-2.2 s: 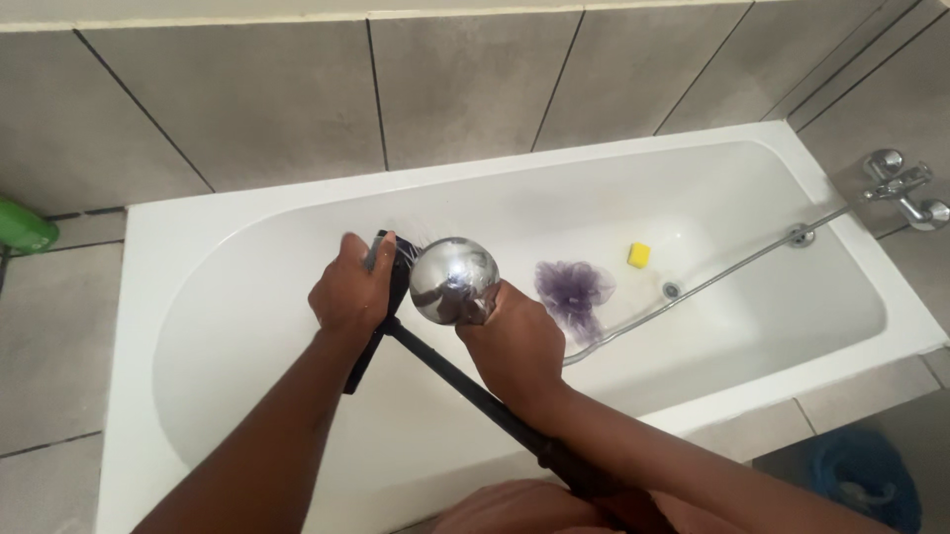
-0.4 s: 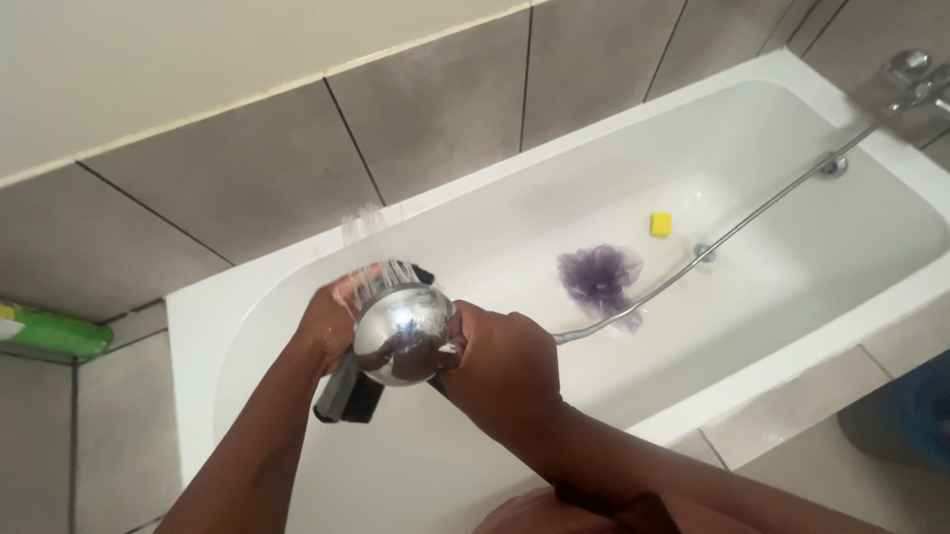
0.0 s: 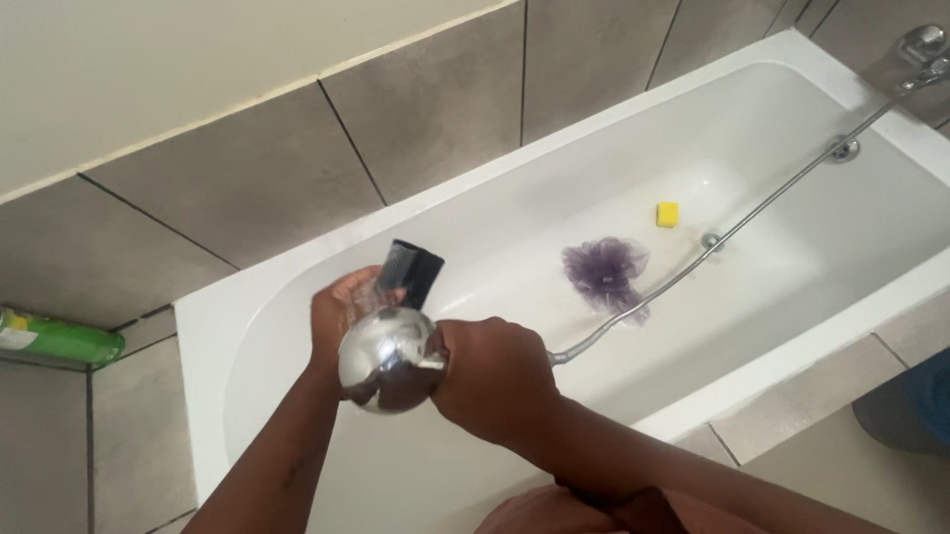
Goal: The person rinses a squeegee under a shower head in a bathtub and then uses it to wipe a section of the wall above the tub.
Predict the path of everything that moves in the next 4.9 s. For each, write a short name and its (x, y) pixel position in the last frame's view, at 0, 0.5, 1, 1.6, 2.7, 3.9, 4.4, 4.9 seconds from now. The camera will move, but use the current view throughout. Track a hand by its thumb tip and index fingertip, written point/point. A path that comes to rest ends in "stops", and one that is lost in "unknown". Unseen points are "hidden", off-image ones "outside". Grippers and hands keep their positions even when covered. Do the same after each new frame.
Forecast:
black long-handled squeegee: (407, 274) (389, 256) (374, 290) (432, 322) (465, 385) (451, 367) (448, 369) (443, 363)
chrome handheld shower head: (395, 359) (412, 331) (422, 321) (472, 260) (418, 294) (391, 274) (379, 280) (384, 268)
left hand: (400, 292)/(395, 283) (357, 275)/(367, 274) (362, 255)/(366, 252) (343, 230)/(348, 228) (396, 235)/(393, 230) (320, 204)/(313, 230) (296, 196)/(296, 207) (373, 221)/(362, 207)
right hand: (435, 369)/(442, 360) (441, 343)/(458, 334) (442, 342)/(458, 330) (477, 308)/(494, 289) (416, 359)/(425, 340) (406, 337)/(416, 317) (401, 341)/(413, 311) (402, 333)/(419, 310)

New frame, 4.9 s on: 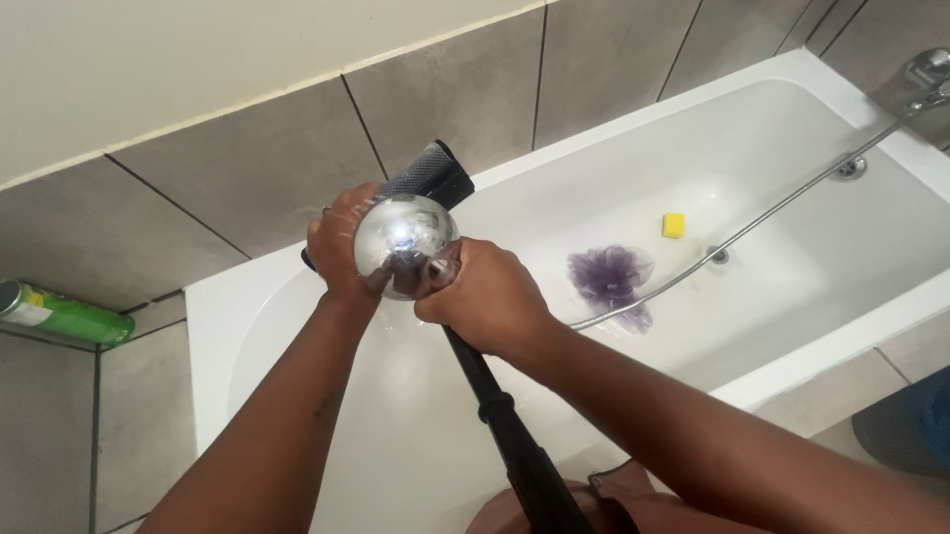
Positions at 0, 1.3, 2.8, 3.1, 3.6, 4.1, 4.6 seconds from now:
black long-handled squeegee: (460, 347) (462, 367) (455, 360) (460, 350) (465, 360) stops
chrome handheld shower head: (408, 249) (431, 258) (421, 247) (434, 239) (416, 267) (399, 273) (407, 268)
left hand: (395, 205)/(384, 192) (436, 197)/(419, 171) (405, 172)/(381, 198) (357, 240)/(351, 271) (349, 228)/(343, 223) (285, 216)/(321, 256) (329, 211)/(334, 222)
right hand: (424, 314)/(440, 293) (431, 335)/(443, 316) (422, 325)/(430, 304) (429, 314)/(437, 288) (427, 330)/(433, 312) (416, 338)/(428, 312) (420, 336)/(435, 304)

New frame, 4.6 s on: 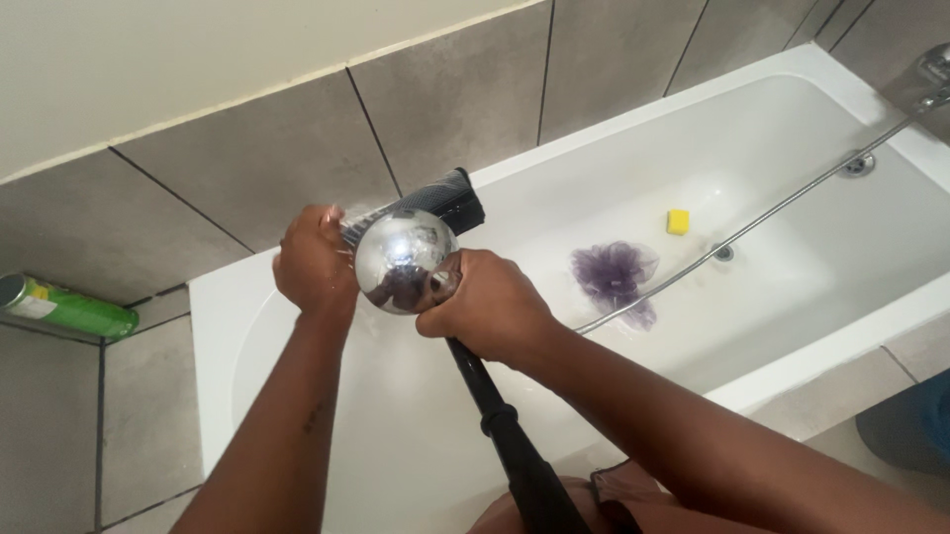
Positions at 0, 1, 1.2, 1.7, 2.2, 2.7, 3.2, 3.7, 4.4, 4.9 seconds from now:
chrome handheld shower head: (410, 263) (415, 241) (410, 247) (407, 255) (406, 257) (387, 254) (384, 265) (422, 238) (393, 261) (399, 266)
left hand: (331, 205)/(336, 216) (378, 215)/(359, 204) (390, 204)/(372, 179) (392, 162)/(383, 151) (383, 172)/(374, 175) (346, 195)/(343, 220) (343, 185)/(347, 222) (282, 240)/(319, 237) (294, 208)/(312, 229) (305, 223)/(322, 248)
right hand: (423, 331)/(438, 298) (420, 311)/(432, 296) (422, 314)/(430, 294) (418, 326)/(429, 302) (418, 331)/(428, 307) (405, 325)/(417, 289) (413, 338)/(418, 304) (425, 311)/(428, 296) (418, 331)/(427, 298) (421, 336)/(428, 300)

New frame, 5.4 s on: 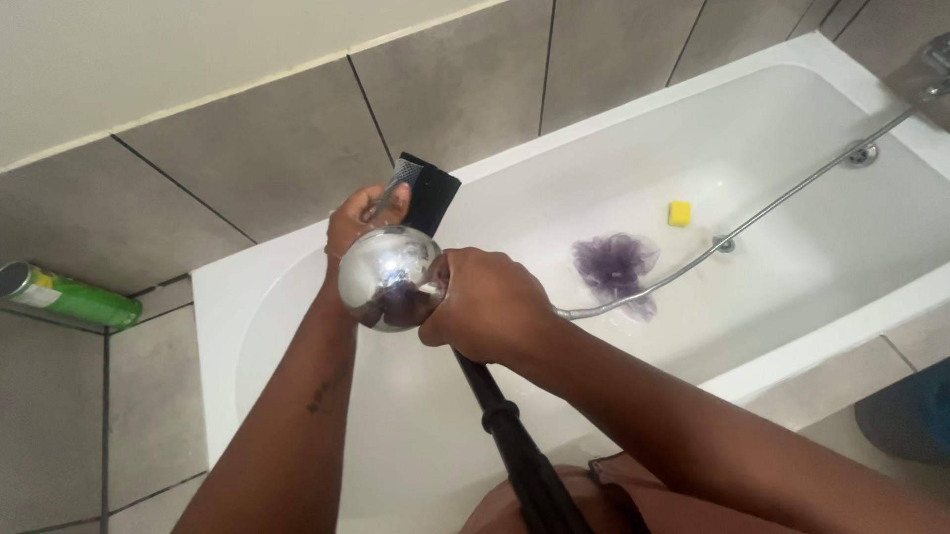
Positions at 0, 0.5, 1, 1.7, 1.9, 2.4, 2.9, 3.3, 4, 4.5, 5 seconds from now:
black long-handled squeegee: (475, 372) (491, 354) (469, 335) (357, 351) (359, 370) (490, 336) (647, 279) (676, 240) (756, 185) (703, 178) (704, 167)
chrome handheld shower head: (395, 279) (431, 256) (426, 244) (494, 203) (543, 213) (752, 180) (945, 118) outside outside (862, 56) (793, 92)
left hand: (402, 195)/(403, 205) (356, 237)/(361, 232) (335, 269)/(348, 264) (354, 308)/(363, 296) (386, 313)/(395, 300) (513, 286)/(520, 268) (677, 208)/(701, 181) (739, 175)/(770, 157) (790, 105)/(811, 99) (756, 130)/(774, 121) (744, 131)/(760, 123)
right hand: (433, 343)/(441, 301) (434, 327)/(448, 300) (401, 310)/(410, 291) (447, 264)/(466, 258) (491, 264)/(507, 262) (710, 215)/(713, 207) (904, 139)/(882, 140) outside/(906, 102) (936, 19)/(906, 53) (892, 49)/(866, 66) (844, 120)/(834, 110)

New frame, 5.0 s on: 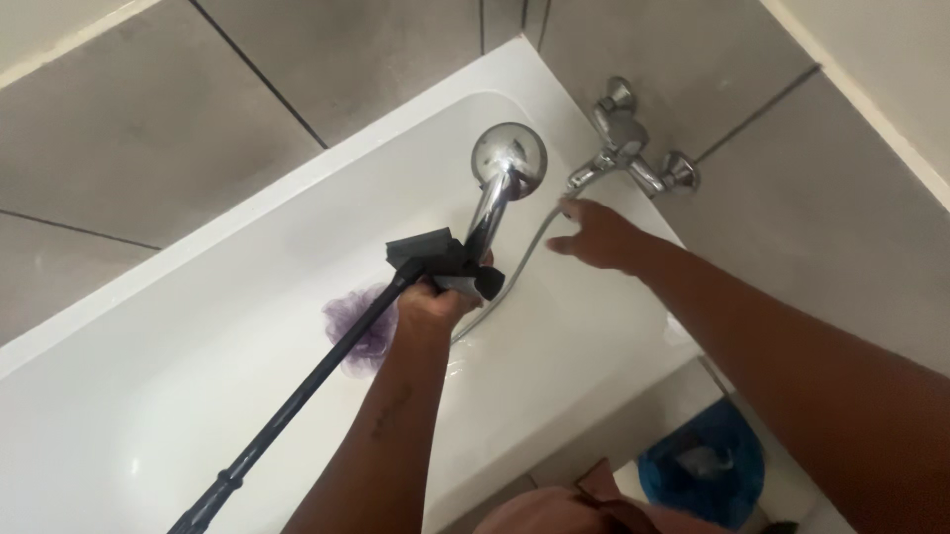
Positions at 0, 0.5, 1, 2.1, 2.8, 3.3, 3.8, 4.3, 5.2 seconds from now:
black long-handled squeegee: (341, 347) (366, 311) (374, 305) (351, 343) (367, 324) (361, 324) (364, 307) (362, 314) (346, 319)
chrome handheld shower head: (499, 187) (518, 172) (519, 188) (496, 215) (526, 199) (514, 203) (514, 194) (512, 215) (533, 252)
chrome faucet lever: (612, 150) (620, 149) (602, 161) (614, 153) (606, 155) (602, 164) (595, 183) (600, 174) (610, 148)
left hand: (431, 253)/(446, 245) (455, 240)/(471, 231) (475, 253)/(486, 248) (432, 271)/(462, 261) (450, 247)/(479, 242) (452, 250)/(483, 248) (491, 260)/(483, 244) (490, 268)/(481, 265) (447, 260)/(450, 253)
right hand: (550, 246)/(561, 206) (595, 207)/(592, 157) (588, 213)/(568, 170) (589, 217)/(573, 209) (623, 208)/(599, 150) (621, 208)/(624, 198) (574, 213)/(586, 217) (571, 185)/(580, 211) (557, 198)/(585, 188)

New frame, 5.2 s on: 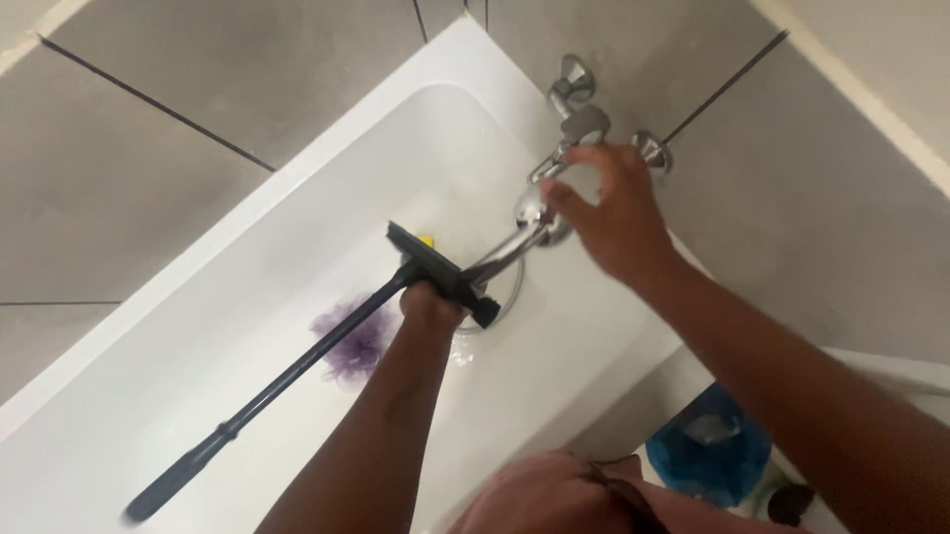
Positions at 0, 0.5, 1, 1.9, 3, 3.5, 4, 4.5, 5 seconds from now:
black long-handled squeegee: (330, 340) (325, 343) (320, 345) (313, 324) (512, 142) (542, 70) (538, 45) (573, 76) (578, 139)
chrome handheld shower head: (524, 234) (517, 243) (492, 241) (476, 257) (493, 269) (537, 143) (561, 88) (591, 83) (604, 120)
left hand: (430, 258)/(433, 249) (394, 269)/(422, 257) (372, 273)/(398, 259) (357, 254)/(388, 250) (393, 238)/(373, 218) (433, 108)/(374, 90) (470, 57)/(452, 49) (514, 51)/(509, 44) (586, 90)/(576, 59)
right hand: (533, 186)/(568, 165) (405, 352)/(399, 263) (519, 197)/(504, 162) (460, 184)/(472, 209) (582, 260)/(560, 203) (626, 178)/(601, 125) (640, 154)/(611, 99) (645, 188)/(620, 131) (636, 249)/(616, 187)

